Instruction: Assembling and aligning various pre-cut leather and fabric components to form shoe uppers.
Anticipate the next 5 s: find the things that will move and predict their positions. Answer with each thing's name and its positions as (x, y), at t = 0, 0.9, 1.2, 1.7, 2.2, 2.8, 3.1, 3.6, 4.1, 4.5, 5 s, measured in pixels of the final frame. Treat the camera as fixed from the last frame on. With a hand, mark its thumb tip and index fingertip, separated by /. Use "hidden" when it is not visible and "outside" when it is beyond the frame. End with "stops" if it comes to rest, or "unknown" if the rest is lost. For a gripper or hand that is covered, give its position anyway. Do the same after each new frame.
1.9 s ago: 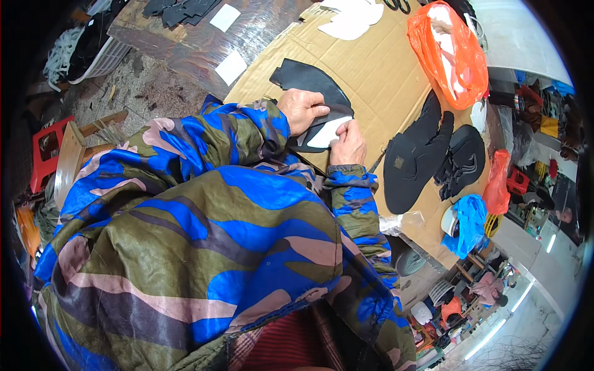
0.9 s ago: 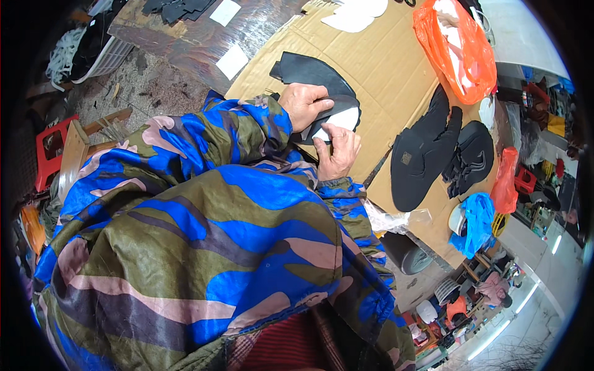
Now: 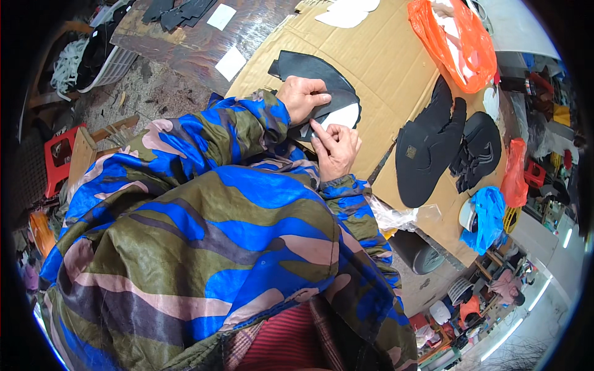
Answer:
black layered shoe upper: (331, 85) (333, 87) (331, 87) (332, 85) (332, 84) (333, 85) (334, 83) (333, 86) (338, 98) (337, 102) (341, 98)
left hand: (328, 97)/(321, 94) (311, 107)/(309, 110) (309, 111)/(300, 113) (312, 110)/(311, 112) (311, 110)/(309, 111) (312, 110)/(298, 112) (313, 109)/(300, 111) (313, 111)/(307, 115) (325, 126)/(345, 99) (318, 160)/(349, 126) (321, 154)/(350, 120)
right hand: (313, 140)/(315, 124) (315, 117)/(323, 116) (311, 118)/(318, 119) (315, 114)/(322, 117) (320, 117)/(324, 118) (316, 115)/(321, 116) (318, 115)/(324, 116) (341, 126)/(343, 129) (370, 188)/(363, 207) (373, 170)/(364, 189) (356, 116)/(354, 117)

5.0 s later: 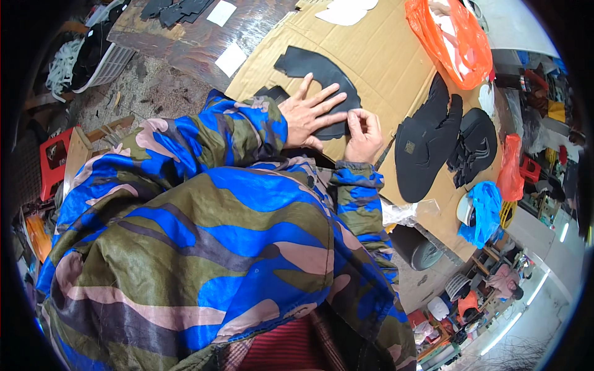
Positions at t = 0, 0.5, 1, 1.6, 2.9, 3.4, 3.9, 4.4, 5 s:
black layered shoe upper: (338, 95) hidden hidden (340, 88) (342, 86) (325, 104) (349, 73) (348, 82) (354, 78)
right hand: (353, 112)/(352, 113) (336, 125)/(337, 111) (337, 126)/(339, 111) (345, 133)/(343, 129) (346, 105)/(368, 87) (360, 130)/(376, 115) (394, 123)/(405, 104) (345, 98)/(372, 80) (343, 96)/(375, 82)

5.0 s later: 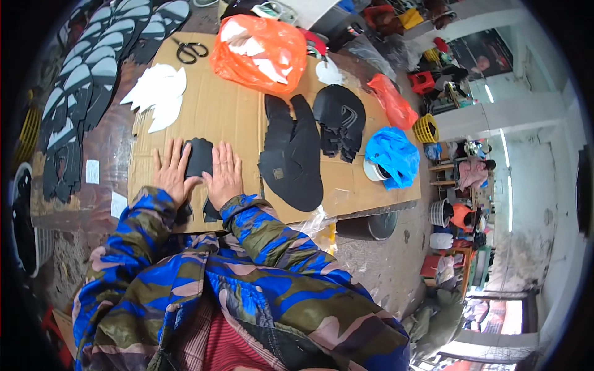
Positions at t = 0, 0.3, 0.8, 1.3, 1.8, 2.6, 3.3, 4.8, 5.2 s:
black layered shoe upper: (199, 160) (198, 167) (237, 162) (333, 111) stops
black shoe upper with grey toe: hidden hidden hidden (53, 157) (58, 151) (42, 141) (184, 164) (179, 168) (179, 171)
left hand: (197, 180)/(187, 145) (194, 209)/(177, 169) (208, 224)/(200, 189) (190, 197)/(190, 177) (82, 163)/(68, 160) (53, 144)/(47, 161) (197, 200)/(189, 192) (211, 222)/(204, 171) (194, 242)/(203, 223)
right hand: (205, 174)/(218, 147) (209, 179)/(220, 158) (247, 171)/(250, 162) (380, 107)/(386, 106) (271, 129)/(267, 110) (214, 170)/(207, 160) (216, 173)/(218, 162) (211, 171)/(201, 146) (210, 169)/(196, 155)

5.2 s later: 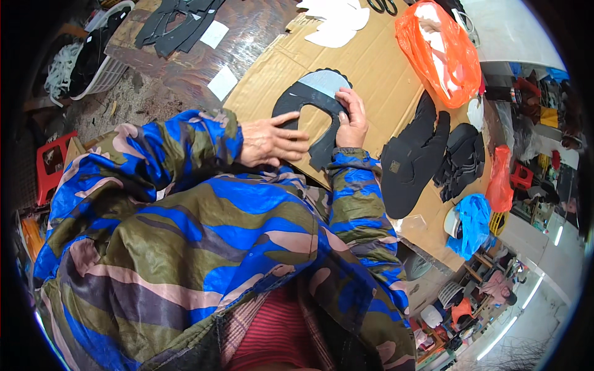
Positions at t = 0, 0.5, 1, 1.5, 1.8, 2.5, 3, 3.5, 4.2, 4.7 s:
bunch of white toe inserts: (336, 16) (336, 16) (336, 16) (337, 11) (333, 8) (375, 62) (379, 77) (377, 91) (351, 24) (358, 30)
white crescent toe insert: hidden hidden hidden hidden hidden hidden hidden (371, 102) (447, 177) (360, 91)
left hand: (278, 167)/(300, 157) (293, 131)/(306, 94) (310, 78)/(322, 75) (322, 13)/outside (327, 15)/outside (330, 65)/(342, 54) (327, 106)/(350, 96) (376, 83)/(361, 112) outside/(340, 20) (330, 67)/(321, 73)
right hand: (340, 115)/(339, 93) (329, 107)/(321, 84) (329, 116)/(323, 89) (333, 118)/(323, 90) (334, 117)/(326, 90) (408, 81)/(365, 79) (370, 95)/(358, 102) (362, 109)/(354, 117) (456, 208)/(453, 204) (368, 121)/(353, 124)

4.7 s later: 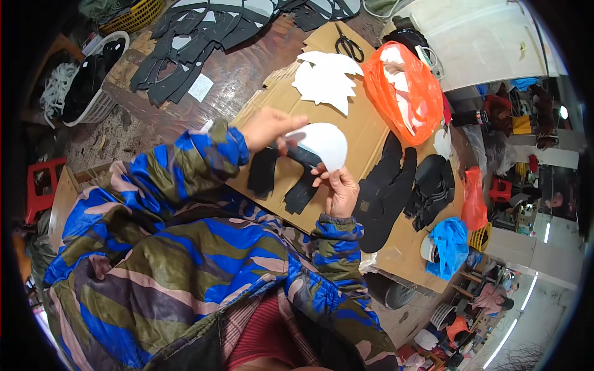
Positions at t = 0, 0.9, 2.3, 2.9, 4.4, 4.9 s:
white crescent toe insert: (323, 142) (303, 137) stops
black U-shaped leather piece: (381, 206) (381, 206) (381, 206) (381, 206) (381, 206) (391, 234)
left hand: (299, 120)/(291, 125) (289, 137)/(276, 143) (349, 230)/(347, 224) (361, 251)/(361, 242) (353, 251)/(352, 247) (348, 250)/(347, 241)
right hand: (334, 166)/(321, 170) (314, 151)/(313, 167) (367, 250)/(364, 248) (357, 254)/(361, 247) (348, 259)/(348, 257) (341, 256)/(343, 255)

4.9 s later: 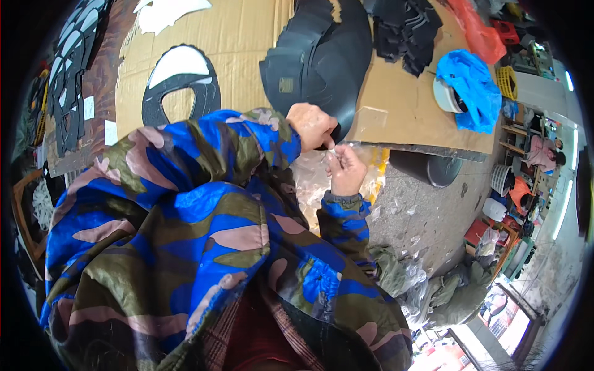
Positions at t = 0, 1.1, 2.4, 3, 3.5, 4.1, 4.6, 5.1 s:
black U-shaped leather piece: (314, 85) (319, 88) (248, 125) (102, 122) (193, 44) (186, 76) (195, 81) (194, 79)
clear plastic backing film: (332, 154) (334, 150) (315, 130) (329, 128) hidden hidden hidden hidden
left hand: (329, 141)/(322, 132) (329, 136)/(328, 138) (213, 128)/(205, 122) (83, 145)/(85, 161) (107, 58)/(129, 68) (161, 89)/(166, 93) (176, 96)/(180, 98) (175, 93)/(179, 95)
right hand: (328, 153)/(331, 150) (328, 151)/(331, 146) (331, 124)/(345, 142) (368, 132)/(386, 120) (181, 76)/(180, 60) (210, 68)/(216, 68) (219, 72)/(228, 77) (221, 73)/(227, 77)

